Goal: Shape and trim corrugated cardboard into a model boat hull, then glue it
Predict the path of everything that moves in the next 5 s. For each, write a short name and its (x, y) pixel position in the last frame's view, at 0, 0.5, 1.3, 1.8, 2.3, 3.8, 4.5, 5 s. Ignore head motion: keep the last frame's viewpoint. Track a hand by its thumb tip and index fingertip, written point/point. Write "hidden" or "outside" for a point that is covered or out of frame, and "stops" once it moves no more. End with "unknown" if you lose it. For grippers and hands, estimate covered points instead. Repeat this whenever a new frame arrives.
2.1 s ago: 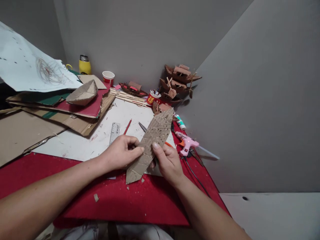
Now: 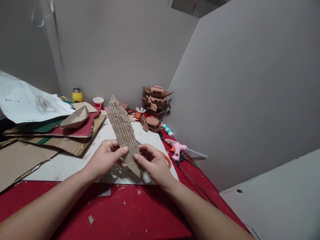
pointed corrugated cardboard strip: (123, 135) (126, 137) (124, 142) (124, 142) (123, 139) (123, 139) (124, 141) (123, 142)
left hand: (132, 148)/(133, 150) (136, 155)/(137, 159) (131, 152)/(131, 159) (130, 151)/(130, 158) (134, 153)/(134, 161) (132, 154)/(130, 160) (133, 157)/(131, 164) (132, 156)/(132, 160)
right hand: (135, 156)/(136, 152) (138, 157)/(134, 154) (133, 160)/(132, 163) (133, 160)/(131, 159) (132, 161)/(131, 163) (131, 168)/(130, 171) (129, 169)/(129, 172) (133, 164)/(133, 165)

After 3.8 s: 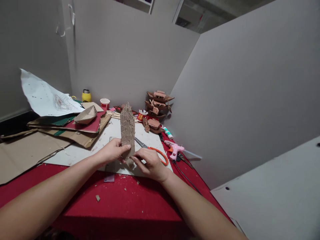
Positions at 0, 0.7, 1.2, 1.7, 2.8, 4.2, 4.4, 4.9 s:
pointed corrugated cardboard strip: (128, 135) (129, 137) (127, 137) (127, 137) (132, 133) (135, 135) (134, 136) (131, 133)
left hand: (135, 147)/(133, 153) (136, 149)/(133, 156) (135, 149)/(135, 153) (135, 151)/(135, 154) (137, 144)/(135, 148) (140, 156)/(136, 156) (139, 150)/(136, 153) (137, 146)/(135, 149)
right hand: (133, 159)/(133, 162) (132, 160)/(132, 162) (136, 156)/(135, 157) (142, 150)/(140, 155) (137, 149)/(138, 149) (140, 149)/(139, 151) (139, 151)/(138, 153) (136, 160)/(136, 146)

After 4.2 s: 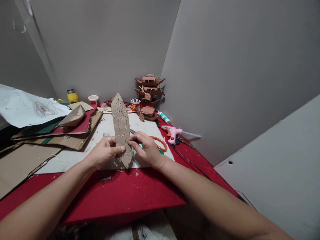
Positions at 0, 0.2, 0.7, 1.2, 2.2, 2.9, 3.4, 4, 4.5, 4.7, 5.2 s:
pointed corrugated cardboard strip: (122, 129) (122, 129) (118, 128) (121, 129) (124, 128) (116, 119) (126, 125) (124, 125) (129, 127) (128, 125) (130, 123)
left hand: (129, 150)/(127, 150) (128, 144)/(128, 147) (126, 140)/(127, 143) (127, 142)/(128, 145) (132, 150)/(133, 143) (128, 142)/(129, 137) (132, 153)/(134, 149) (131, 151)/(133, 147) (133, 152)/(134, 150) stops
right hand: (130, 142)/(129, 145) (129, 144)/(129, 147) (128, 154)/(126, 140) (131, 153)/(126, 152) (131, 148)/(129, 144) (134, 146)/(132, 142) (133, 147)/(131, 148) (133, 149)/(131, 146) (133, 148)/(132, 150) (132, 150)/(131, 151) (133, 152)/(131, 153)

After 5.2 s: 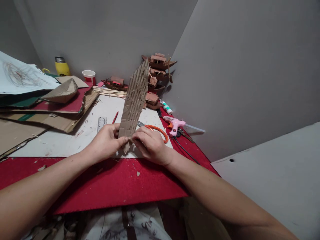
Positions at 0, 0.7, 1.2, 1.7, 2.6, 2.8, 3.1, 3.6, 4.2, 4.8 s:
pointed corrugated cardboard strip: (134, 105) (131, 104) (120, 101) (127, 109) (125, 85) (122, 102) (123, 117) (112, 172) (113, 164) (114, 168)
left hand: (133, 142)/(135, 136) (131, 139)/(132, 134) (131, 135)/(130, 130) (139, 145)/(137, 138) (121, 114)/(120, 116) (101, 101)/(96, 94) (75, 84)/(78, 77) (141, 144)/(138, 150) (133, 132)/(132, 131) (135, 135)/(135, 135)
right hand: (134, 140)/(131, 141) (134, 141)/(131, 142) (132, 145)/(130, 144) (134, 137)/(130, 135) (143, 123)/(143, 125) (158, 111)/(157, 109) (166, 108)/(159, 107) (141, 125)/(141, 127) (137, 133)/(135, 130) (138, 131)/(137, 134)

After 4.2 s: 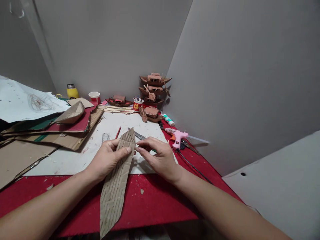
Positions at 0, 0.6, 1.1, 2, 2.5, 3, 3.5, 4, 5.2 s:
pointed corrugated cardboard strip: (116, 181) (117, 185) (116, 195) (123, 197) (121, 197) (120, 197) (120, 203) (125, 206) (124, 202)
left hand: (134, 149)/(133, 148) (135, 151)/(136, 151) (136, 154)/(143, 151) (137, 154)/(137, 163) (137, 154)/(140, 159) (136, 154)/(142, 149) (137, 155)/(142, 156) (140, 156)/(143, 159) (136, 155)/(141, 153)
right hand: (138, 149)/(135, 147) (139, 148)/(138, 150) (138, 145)/(136, 147) (135, 151)/(133, 149) (143, 142)/(139, 142) (138, 148)/(137, 149) (137, 153)/(135, 147) (140, 151)/(137, 152) (137, 152)/(137, 154)

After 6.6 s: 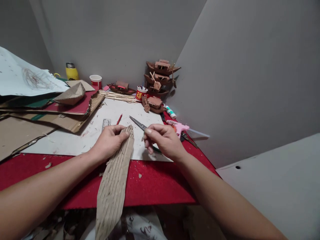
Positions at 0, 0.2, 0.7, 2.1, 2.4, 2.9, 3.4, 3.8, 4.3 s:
pointed corrugated cardboard strip: (114, 181) (114, 182) (112, 187) (117, 188) (115, 184) (128, 174) (133, 171) (137, 156) (134, 159)
left hand: (133, 133)/(134, 134) (136, 136)/(137, 136) (137, 142)/(142, 141) (141, 143)/(145, 143) (138, 137)/(139, 136) (133, 130)/(133, 139) (134, 128)/(133, 137) (140, 143)/(140, 144) (134, 144)/(134, 148)
right hand: (145, 131)/(145, 138) (142, 134)/(139, 130) (137, 138)/(134, 136) (141, 138)/(144, 144) (144, 130)/(143, 133) (139, 135)/(142, 142) (135, 137)/(139, 139) (146, 126)/(148, 129) (135, 143)/(137, 143)

